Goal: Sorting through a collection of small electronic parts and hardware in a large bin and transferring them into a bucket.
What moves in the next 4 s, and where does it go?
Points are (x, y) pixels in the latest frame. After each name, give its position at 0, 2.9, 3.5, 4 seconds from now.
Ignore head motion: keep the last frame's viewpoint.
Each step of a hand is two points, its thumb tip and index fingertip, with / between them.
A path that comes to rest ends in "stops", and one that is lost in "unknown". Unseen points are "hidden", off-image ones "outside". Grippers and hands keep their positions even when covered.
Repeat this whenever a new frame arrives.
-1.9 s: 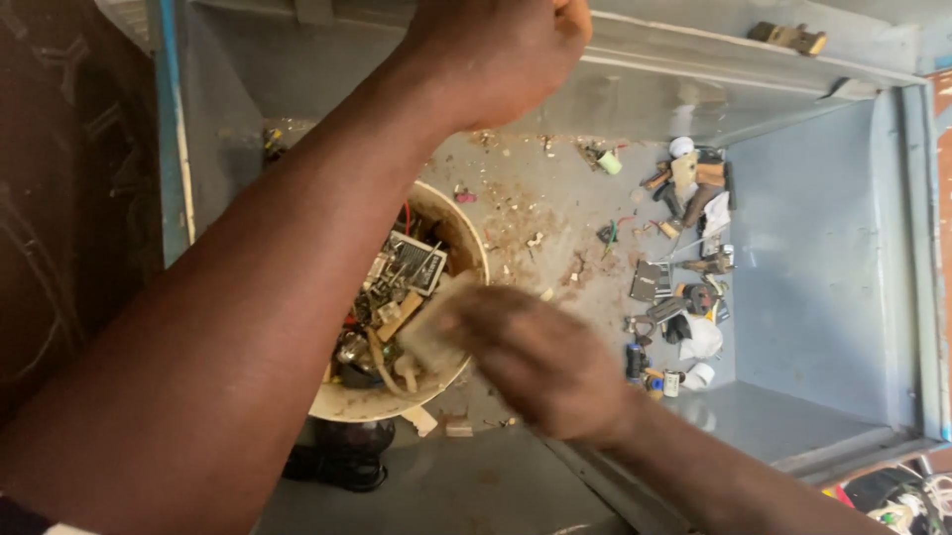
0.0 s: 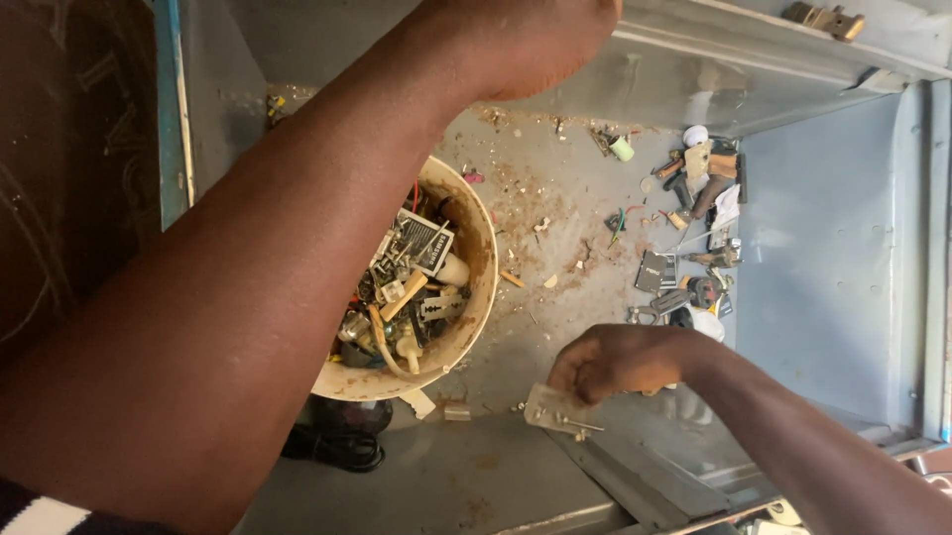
small clear plastic tray: (556, 410) (577, 352) (440, 258) (689, 104)
right hand: (576, 397)/(558, 398) (605, 363)/(602, 349) (478, 269)/(487, 274) (648, 170)/(681, 151)

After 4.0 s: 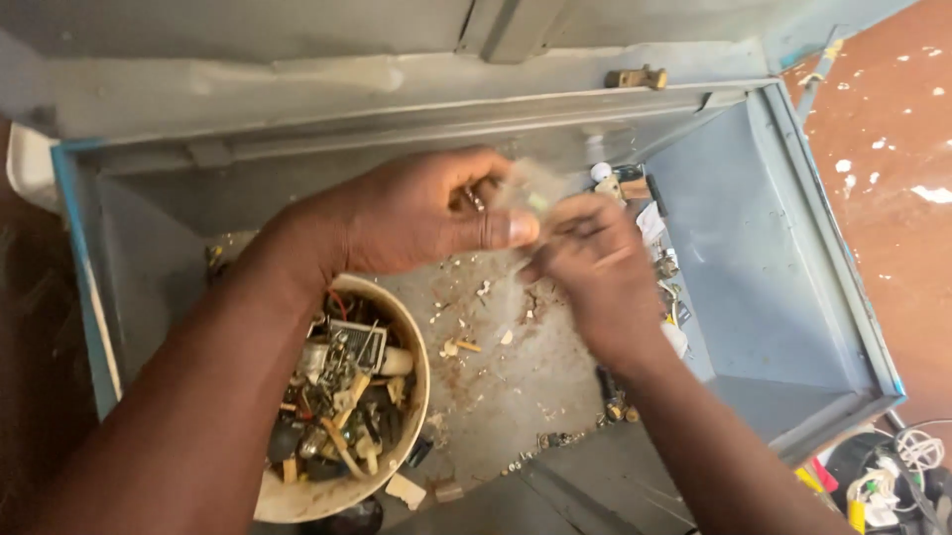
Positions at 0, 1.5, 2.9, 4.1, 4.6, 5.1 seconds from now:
small clear plastic tray: (528, 196) (429, 227) (415, 248) (419, 241) (414, 245) (423, 231)
left hand: (523, 228)/(523, 184) (484, 185)/(475, 204) (461, 189)/(460, 204) (462, 186)/(458, 201) (466, 185)/(462, 203) (465, 188)/(465, 208)
right hand: (521, 249)/(543, 227) (515, 393)/(563, 403) (565, 443)/(596, 441) (631, 383)/(644, 379) (634, 373)/(640, 375) (622, 336)/(637, 348)

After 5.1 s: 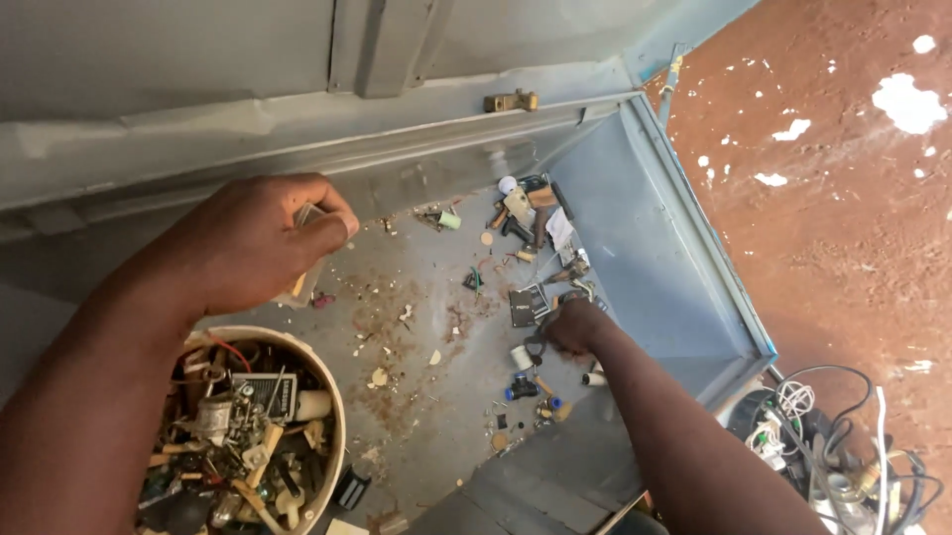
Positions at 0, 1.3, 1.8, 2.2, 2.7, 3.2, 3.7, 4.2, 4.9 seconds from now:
small clear plastic tray: (303, 270) (301, 269) (298, 269) (298, 271) (301, 265) (290, 249) (296, 254) (294, 257) (293, 226)
crumpled plastic wrapper: (568, 250) (568, 250) (568, 250) (568, 250) (568, 250) (568, 250) (570, 246) (562, 242) outside
rusty metal bracket: (565, 273) (565, 273) (570, 272) (564, 279) (545, 249) (239, 372) stops
left hand: (339, 224)/(348, 241) (349, 224)/(341, 252) (344, 222)/(343, 245) (341, 224)/(347, 242) (337, 218)/(342, 239) (328, 198)/(330, 219) (332, 199)/(331, 221) (329, 202)/(331, 221) (336, 163)/(310, 186)
right hand: (542, 337)/(557, 347) (593, 292)/(595, 299) (582, 290)/(584, 276) (556, 306)/(581, 277) (548, 269)/(544, 248) (340, 354)/(318, 336) (564, 269)/(569, 259) (548, 263)/(563, 277) outside

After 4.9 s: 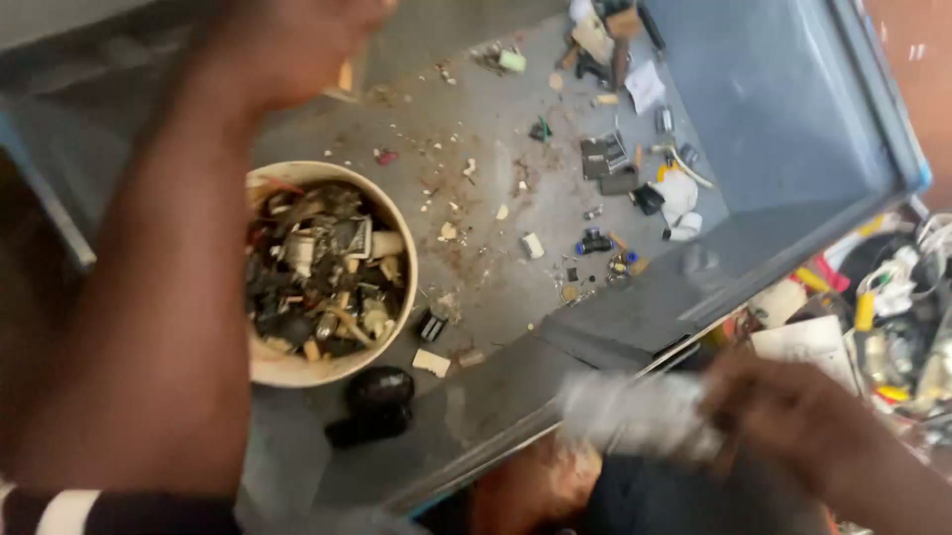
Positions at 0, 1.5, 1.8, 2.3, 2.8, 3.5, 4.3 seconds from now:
small clear plastic tray: (347, 77) (363, 117) (362, 113) (365, 121) (366, 115) (357, 122) (363, 123)
left hand: outside/(358, 30) (392, 54)/(396, 69) (392, 48)/(398, 64) (388, 48)/(398, 63) (389, 46)/(399, 61) (387, 51)/(396, 63) (388, 43)/(395, 62)
right hand: (705, 391)/(711, 425) (678, 229)/(694, 230) (639, 262)/(675, 244) (631, 228)/(648, 235) (586, 238)/(591, 214) (419, 249)/(427, 244) (579, 277)/(583, 279)

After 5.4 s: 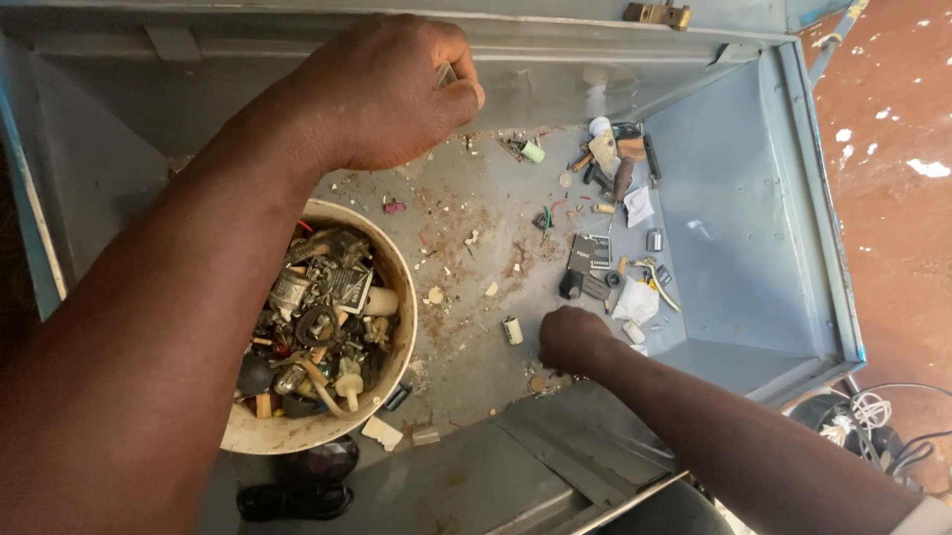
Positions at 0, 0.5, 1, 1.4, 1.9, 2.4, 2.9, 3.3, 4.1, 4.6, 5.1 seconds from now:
small clear plastic tray: (443, 77) (441, 75) (447, 78) (446, 77) (448, 82) (447, 86) (405, 169) stops
left hand: (467, 93)/(465, 111) (459, 97)/(460, 111) (463, 96)/(463, 115) (464, 91)/(463, 113) (466, 96)/(465, 114) (463, 104)/(463, 119) (454, 101)/(451, 130) (457, 104)/(458, 126) (457, 106)/(457, 128) (454, 110)/(458, 131) (465, 108)/(461, 125)
right hand: (556, 354)/(565, 357) (473, 332)/(483, 345) (533, 360)/(563, 372) (546, 370)/(548, 366) (519, 366)/(554, 383) (342, 380)/(388, 395) (583, 383)/(604, 386) (571, 376)/(606, 370) (581, 360)/(590, 365) (452, 313)/(454, 272) (567, 360)/(596, 369)

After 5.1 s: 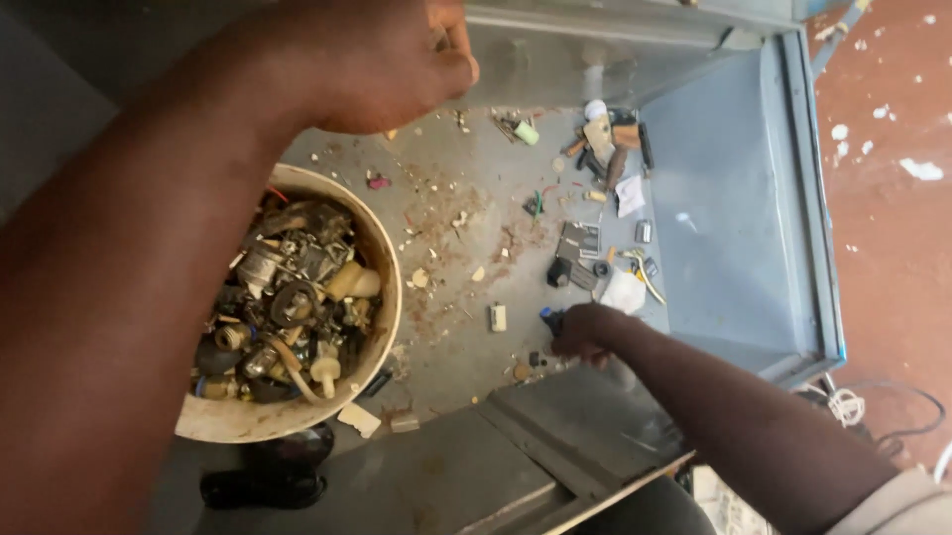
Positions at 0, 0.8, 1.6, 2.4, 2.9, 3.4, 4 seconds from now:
black power adapter with bundled cord: (269, 476) (269, 476) (269, 476) (269, 476) (269, 476) (253, 467) (343, 475)
left hand: (466, 62)/(460, 83) (467, 64)/(468, 82) (468, 75)/(461, 100) (463, 70)/(425, 80) unknown
right hand: (553, 346)/(582, 355) (564, 366)/(567, 362) (443, 317)/(441, 336) (403, 377)/(396, 371) (386, 402)/(438, 373) (279, 490)/(280, 441) (325, 460)/(326, 430)

